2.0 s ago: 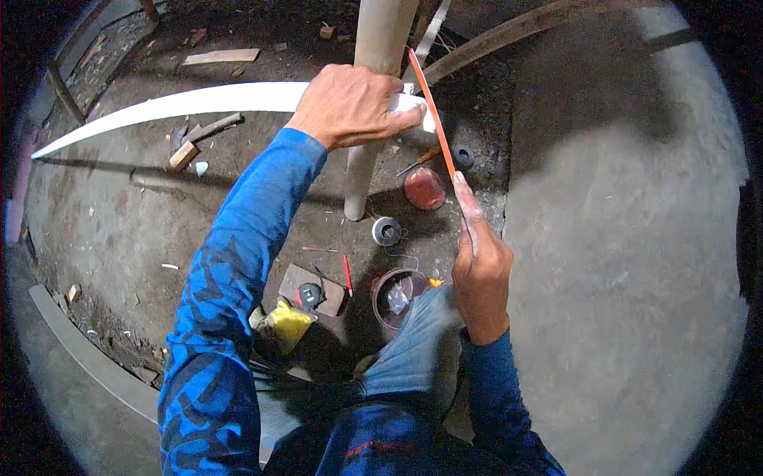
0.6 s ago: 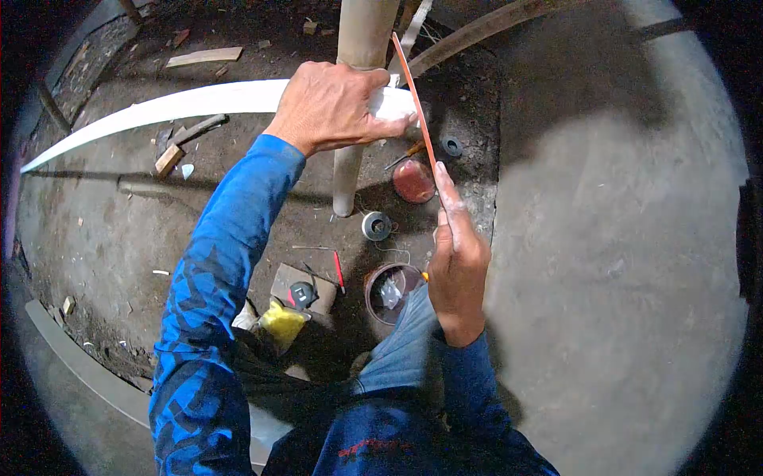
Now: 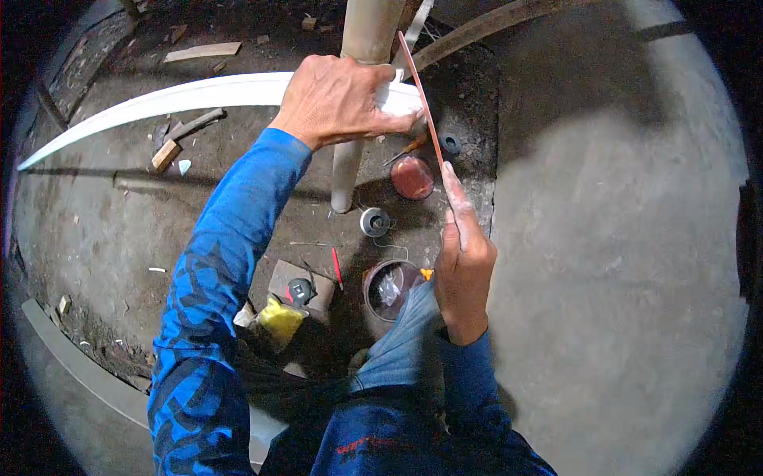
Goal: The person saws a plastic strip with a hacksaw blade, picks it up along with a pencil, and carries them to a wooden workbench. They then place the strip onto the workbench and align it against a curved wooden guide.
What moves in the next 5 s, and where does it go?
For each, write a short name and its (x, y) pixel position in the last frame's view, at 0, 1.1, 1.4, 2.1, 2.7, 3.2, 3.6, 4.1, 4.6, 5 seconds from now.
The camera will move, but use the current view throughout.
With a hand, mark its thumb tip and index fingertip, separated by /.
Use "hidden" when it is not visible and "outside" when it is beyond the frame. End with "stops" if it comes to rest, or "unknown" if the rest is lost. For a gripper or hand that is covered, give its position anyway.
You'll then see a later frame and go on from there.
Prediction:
long white plastic strip: (205, 92) (215, 91) (214, 92) (218, 91) (221, 89) (218, 89) (235, 84) (232, 84) stops
orange hacksaw blade: (427, 111) (422, 90) (421, 89) (418, 81) (443, 92) (423, 98) (421, 85) (419, 76) (422, 96) (419, 80)
left hand: (415, 118)/(376, 85) (411, 120)/(379, 82) (409, 120)/(378, 83) (408, 99)/(376, 85) (409, 101)/(376, 83) (414, 118)/(376, 79) (410, 115)/(382, 79) (410, 116)/(380, 82) (404, 121)/(377, 78) (410, 123)/(378, 78)
right hand: (458, 213)/(452, 171) (447, 180)/(439, 140) (446, 178)/(439, 139) (444, 166)/(438, 125) (478, 192)/(480, 145) (451, 196)/(443, 155) (442, 197)/(444, 145) (445, 175)/(436, 136) (447, 187)/(441, 149) (445, 167)/(439, 129)

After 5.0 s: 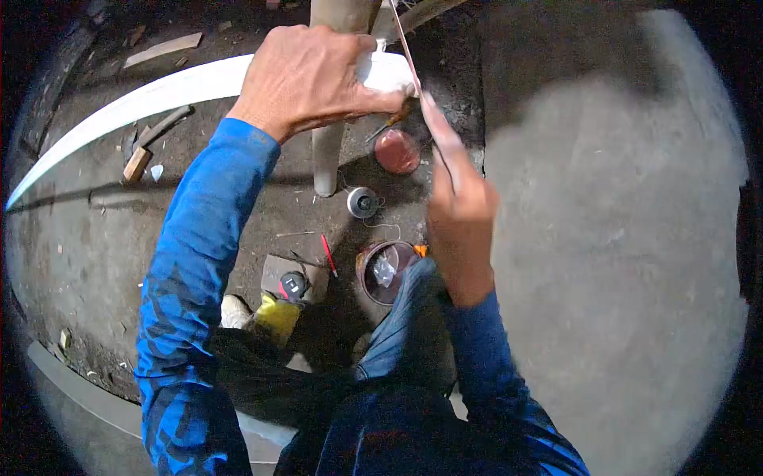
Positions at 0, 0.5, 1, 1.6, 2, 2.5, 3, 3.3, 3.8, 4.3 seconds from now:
long white plastic strip: (181, 88) (179, 85) (194, 79) (193, 70) (199, 72) (170, 84) (178, 82) (194, 80) (191, 78) (198, 76)
orange hacksaw blade: (407, 50) (404, 46) (405, 42) (415, 58) (410, 33) (403, 41) (401, 36) (396, 48) (404, 30) (406, 45)
left hand: (398, 100)/(355, 51) (391, 90)/(351, 48) (389, 90)/(361, 50) (383, 88)/(355, 45) (391, 86)/(349, 56) (391, 59)/(343, 55) (391, 60)/(346, 55) (386, 65)/(352, 49) (382, 62)/(343, 45) (380, 58)/(341, 50)
right hand: (445, 150)/(435, 107) (437, 149)/(427, 111) (441, 163)/(436, 112) (446, 166)/(446, 112) (442, 142)/(440, 89) (439, 141)/(425, 98) (438, 130)/(427, 93) (428, 168)/(422, 129) (432, 141)/(429, 90) (438, 163)/(436, 114)

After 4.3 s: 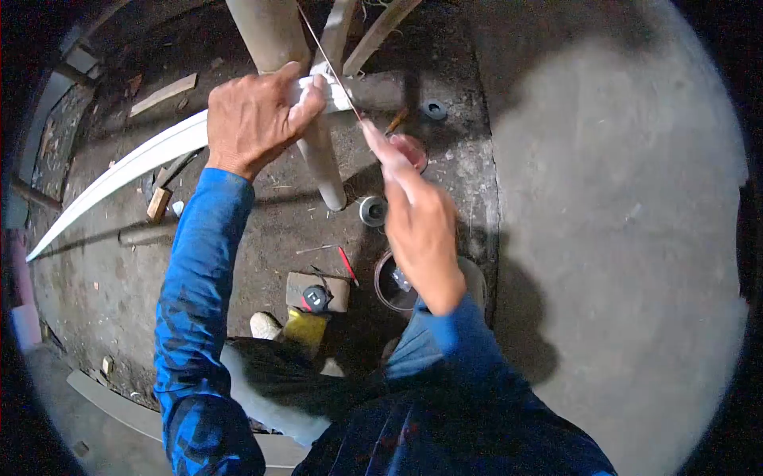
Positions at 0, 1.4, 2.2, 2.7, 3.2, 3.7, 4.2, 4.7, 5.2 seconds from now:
long white plastic strip: (170, 143) (150, 154) (161, 144) stops
orange hacksaw blade: (331, 68) (332, 68) (346, 90) (329, 62) (344, 87) (326, 59) (343, 91) (328, 58) (346, 97)
left hand: (321, 84)/(290, 83) (311, 82)/(286, 72) (301, 85)/(268, 83) (304, 75)/(259, 93) (305, 79)/(260, 92) (305, 75)/(260, 93) (299, 86)/(261, 99) (286, 91)/(258, 82) (295, 80)/(262, 82)
right hand: (393, 173)/(378, 126) (359, 124)/(367, 117) (388, 160)/(393, 157) (365, 126)/(367, 115) (392, 169)/(395, 158) (363, 120)/(368, 115) (376, 153)/(380, 144) (361, 123)/(366, 120) (398, 178)/(402, 157)

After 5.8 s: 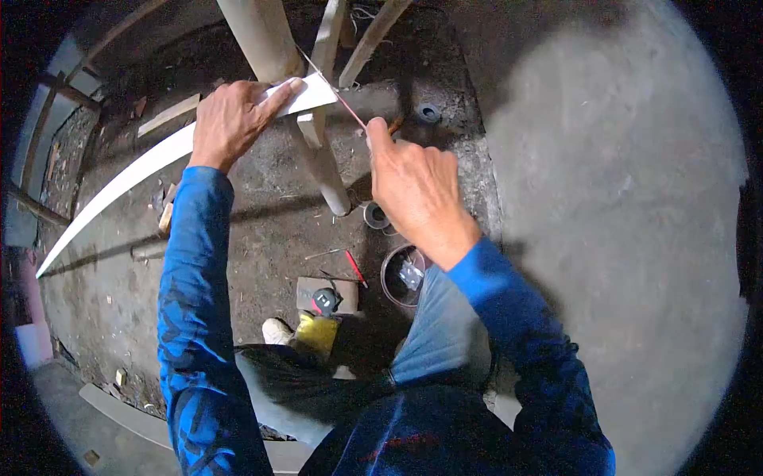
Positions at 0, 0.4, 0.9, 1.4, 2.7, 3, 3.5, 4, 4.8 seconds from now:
long white plastic strip: (165, 152) (167, 161) (166, 164) (163, 163) (161, 162) (164, 158) (165, 156) (167, 179) (179, 170)
orange hacksaw blade: (335, 93) (320, 75) (336, 99) (321, 72) (363, 31) (335, 73) (331, 91) (404, 96) (445, 248)
left hand: (296, 92)/(265, 104) (296, 99)/(261, 105) (294, 98)/(259, 108) (290, 97)/(261, 100) (296, 92)/(264, 103) (295, 90)/(259, 105) (301, 95)/(264, 107) (282, 114)/(265, 96) (274, 108)/(255, 96)
right hand: (387, 152)/(390, 147) (362, 131)/(357, 121) (385, 164)/(382, 151) (361, 127)/(356, 111) (396, 102)/(385, 108) (377, 130)/(376, 129) (352, 117)/(355, 117) (430, 157)/(425, 165) (479, 309)/(485, 311)

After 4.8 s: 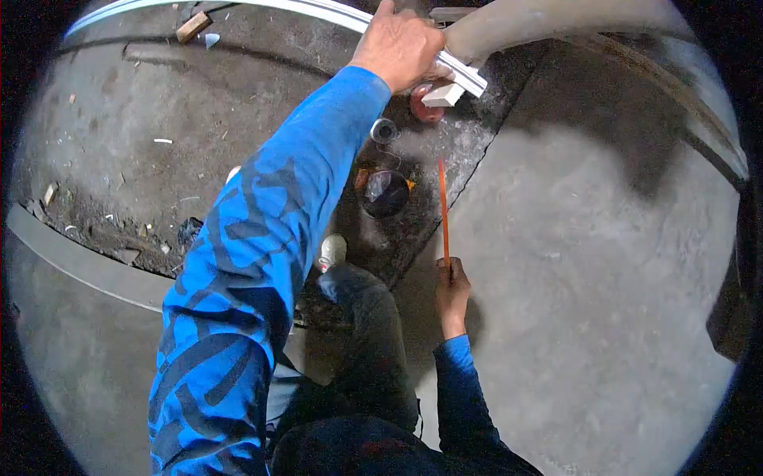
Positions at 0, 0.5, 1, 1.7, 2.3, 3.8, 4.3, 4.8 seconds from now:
long white plastic strip: (268, 2) (149, 10) (149, 10) hidden hidden hidden hidden hidden
orange hacksaw blade: (445, 214) (438, 269) (104, 143) hidden hidden hidden hidden hidden
left hand: (443, 74)/(432, 43) (208, 292)/(196, 283) (130, 379)/(142, 373) (90, 373)/(98, 370) unknown
right hand: (444, 262)/(443, 264) (454, 320)/(460, 316) (146, 239)/(190, 245) unknown

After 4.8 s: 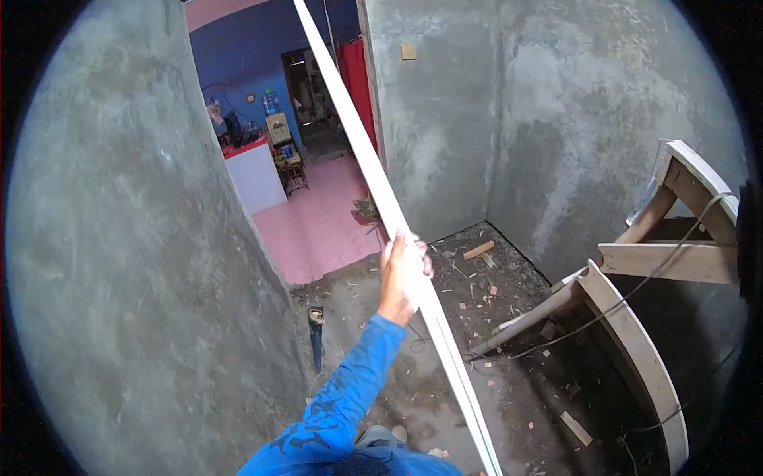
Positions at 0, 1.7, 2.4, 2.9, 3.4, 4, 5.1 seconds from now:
long white plastic strip: (404, 244) (352, 181) (359, 139) (332, 125) (323, 136) (300, 128) (324, 177)
orange hacksaw blade: hidden (387, 199) (397, 228) (434, 196) (413, 185) (409, 198) (363, 202)
left hand: (394, 232)/(406, 238) (282, 106)/(288, 108) (320, 122)/(330, 125) (330, 126)/(341, 128) (321, 128)/(334, 130) (279, 112)/(287, 110) (292, 115)/(295, 119)
right hand: outside/(517, 471) (398, 211)/(403, 211) (388, 242)/(390, 246) (411, 207)/(414, 214) (406, 176)/(404, 181) (405, 195)/(401, 199) (358, 199)/(356, 205)

